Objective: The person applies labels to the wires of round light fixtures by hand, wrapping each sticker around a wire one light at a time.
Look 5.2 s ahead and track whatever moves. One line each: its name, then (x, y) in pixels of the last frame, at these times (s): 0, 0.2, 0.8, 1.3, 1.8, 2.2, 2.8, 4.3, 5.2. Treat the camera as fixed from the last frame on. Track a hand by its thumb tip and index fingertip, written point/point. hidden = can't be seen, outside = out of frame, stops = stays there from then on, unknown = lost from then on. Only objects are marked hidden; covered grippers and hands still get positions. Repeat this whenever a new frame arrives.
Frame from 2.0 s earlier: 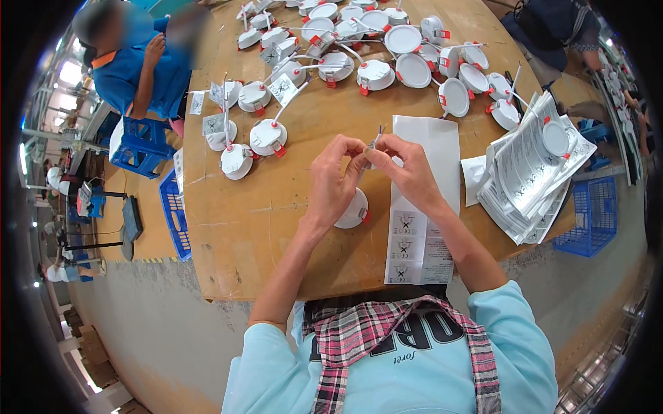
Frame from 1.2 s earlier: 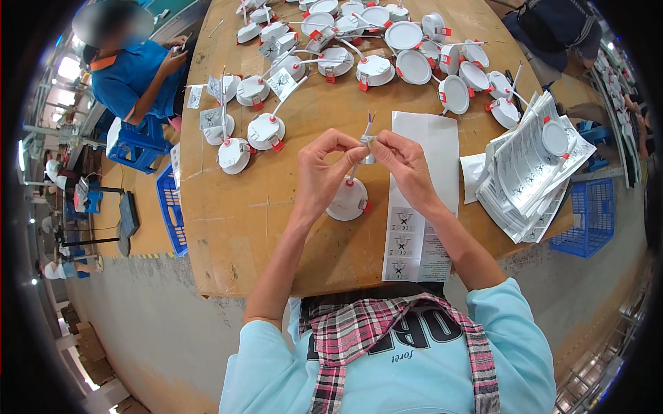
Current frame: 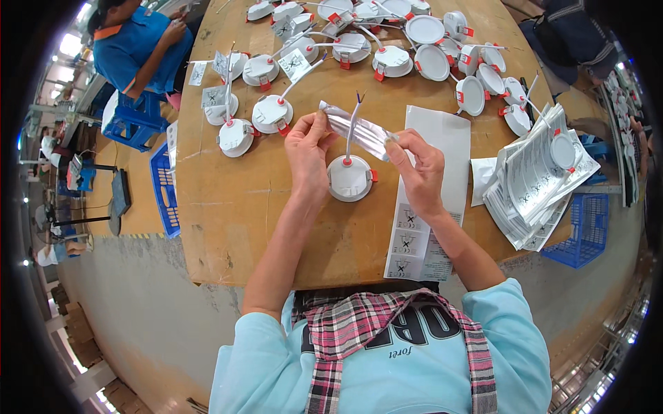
round white downlight with wire and red clips: (350, 178) (350, 178) (350, 178) (350, 178) (350, 178) (350, 178) (350, 178) (369, 175) (336, 169)
silver printed sticker label: (355, 130) (358, 132) (365, 131) (363, 129) (371, 129) (370, 129) (357, 105) (378, 139) (355, 168)
left hand: (318, 112)/(327, 116) (322, 112)/(331, 118) (332, 115)/(341, 111) (333, 115)/(338, 109) (326, 113)/(344, 103) (355, 124)/(347, 103) (338, 102)/(344, 94) (380, 171)/(363, 121) (344, 153)/(342, 148)
right hand: (388, 147)/(389, 152) (383, 153)/(388, 156) (444, 144)/(425, 140) (382, 136)/(388, 134) (387, 133)/(393, 127) (382, 133)/(386, 123) (426, 93)/(417, 83) (399, 137)/(401, 132) (382, 149)/(370, 119)

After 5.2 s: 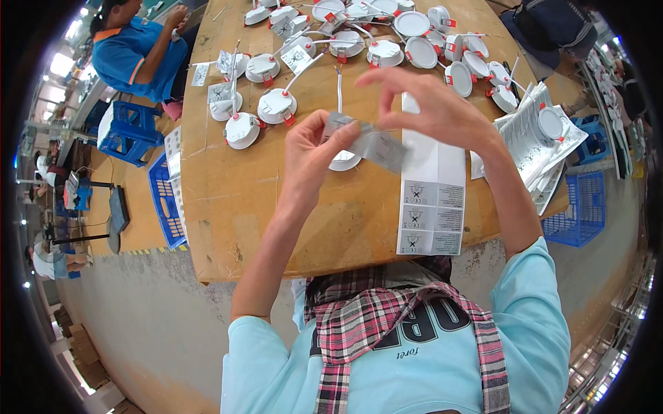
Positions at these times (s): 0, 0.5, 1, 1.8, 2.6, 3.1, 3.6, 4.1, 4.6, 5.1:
silver printed sticker label: (365, 142) (350, 119) (345, 99) (343, 99) (345, 101) (347, 100) (348, 103) (351, 104) (347, 103) (363, 117)
left hand: (354, 127)/(350, 125) (328, 114)/(330, 116) (329, 92)/(325, 97) (326, 90)/(324, 92) (328, 91)/(331, 90) (332, 90)/(334, 91) (336, 93)/(337, 93) (340, 92)/(340, 94) (309, 91)/(320, 92) (323, 120)/(337, 91)
right hand: (388, 123)/(374, 98) (363, 114)/(365, 115) (358, 89)/(356, 86) (356, 91)/(349, 90) (357, 86)/(351, 88) (360, 89)/(354, 90) (358, 96)/(355, 94) (357, 99)/(356, 101) (355, 97)/(354, 97) (354, 106)/(361, 102)

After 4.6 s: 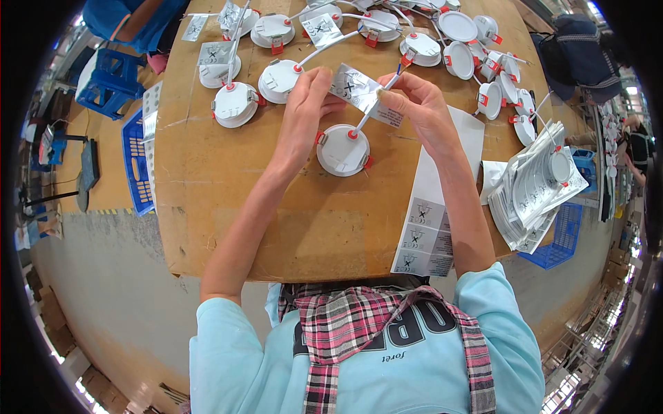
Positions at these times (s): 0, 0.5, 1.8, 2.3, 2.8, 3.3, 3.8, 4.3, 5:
round white downlight with wire and red clips: (343, 150) (362, 168) (362, 168) (357, 159) (360, 161) (369, 156) (370, 156) (371, 156) (376, 159)
silver printed sticker label: (370, 98) (390, 123) (381, 115) (374, 102) (388, 105) (390, 96) (399, 99) (403, 108) (407, 104)
left hand: (328, 74)/(337, 75) (337, 112)/(359, 80) (377, 100)/(378, 103) (364, 84)/(367, 90) (379, 92)/(384, 97) (386, 124)/(381, 99) (391, 116)/(387, 112) (389, 119)/(379, 112) (392, 111)/(387, 98)
right hand: (384, 96)/(380, 93) (383, 108)/(390, 103) (390, 115)/(398, 109) (388, 105)/(395, 101) (399, 113)/(405, 103) (402, 92)/(408, 90) (403, 91)/(397, 75) (401, 100)/(409, 106) (415, 99)/(418, 104)

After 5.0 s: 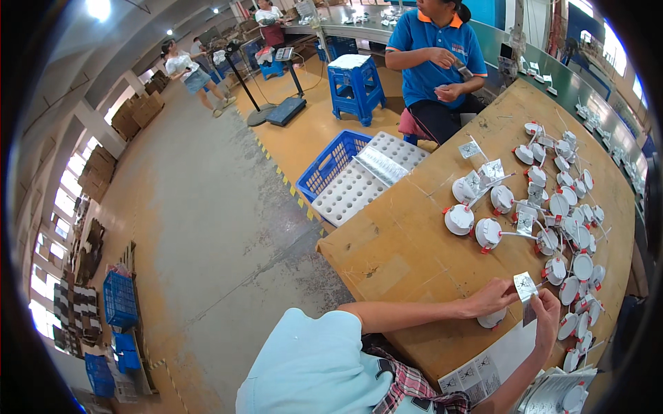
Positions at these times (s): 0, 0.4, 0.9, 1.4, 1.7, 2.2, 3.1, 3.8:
silver printed sticker label: (527, 297) (522, 308) (513, 304) (516, 299) (518, 298) stops
left hand: (518, 295)/(520, 287) (524, 291)/(524, 270) (518, 297)/(523, 284) (519, 291)/(520, 286) (524, 286)/(522, 283) (527, 280)/(523, 279) stops
right hand: (533, 296)/(532, 301) (526, 308)/(525, 313) (514, 309)/(516, 312) (521, 305)/(522, 305) (524, 303)/(523, 302) (530, 297)/(525, 299) (529, 298)/(524, 298) (528, 298)/(529, 292)

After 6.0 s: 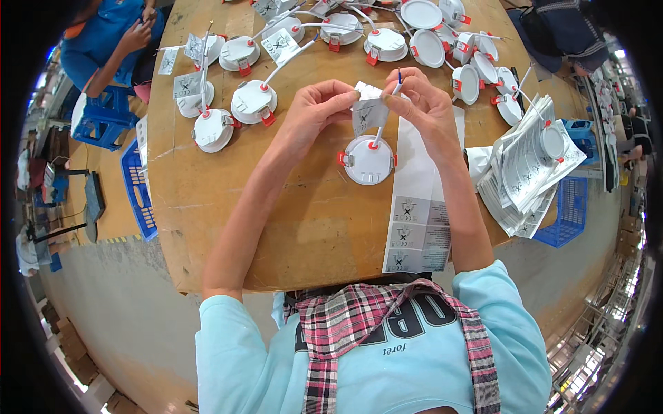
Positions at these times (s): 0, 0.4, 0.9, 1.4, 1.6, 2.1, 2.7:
round white downlight with wire and red clips: (368, 160) (363, 160) (369, 179) (356, 179) stops
silver printed sticker label: (370, 110) (366, 113) (370, 127) (392, 136) (394, 133) (380, 122) (374, 122)
left hand: (355, 96)/(360, 101) (324, 78)/(333, 70) (382, 84)/(371, 85) (357, 52)/(361, 67) (356, 74)/(358, 79) (370, 115)/(363, 118) (360, 110)/(359, 111)
right hand: (385, 106)/(387, 100) (379, 104)/(389, 94) (379, 121)/(390, 110) (402, 128)/(408, 125) (403, 126)/(407, 125) (394, 123)/(394, 121) (388, 117)/(383, 112)

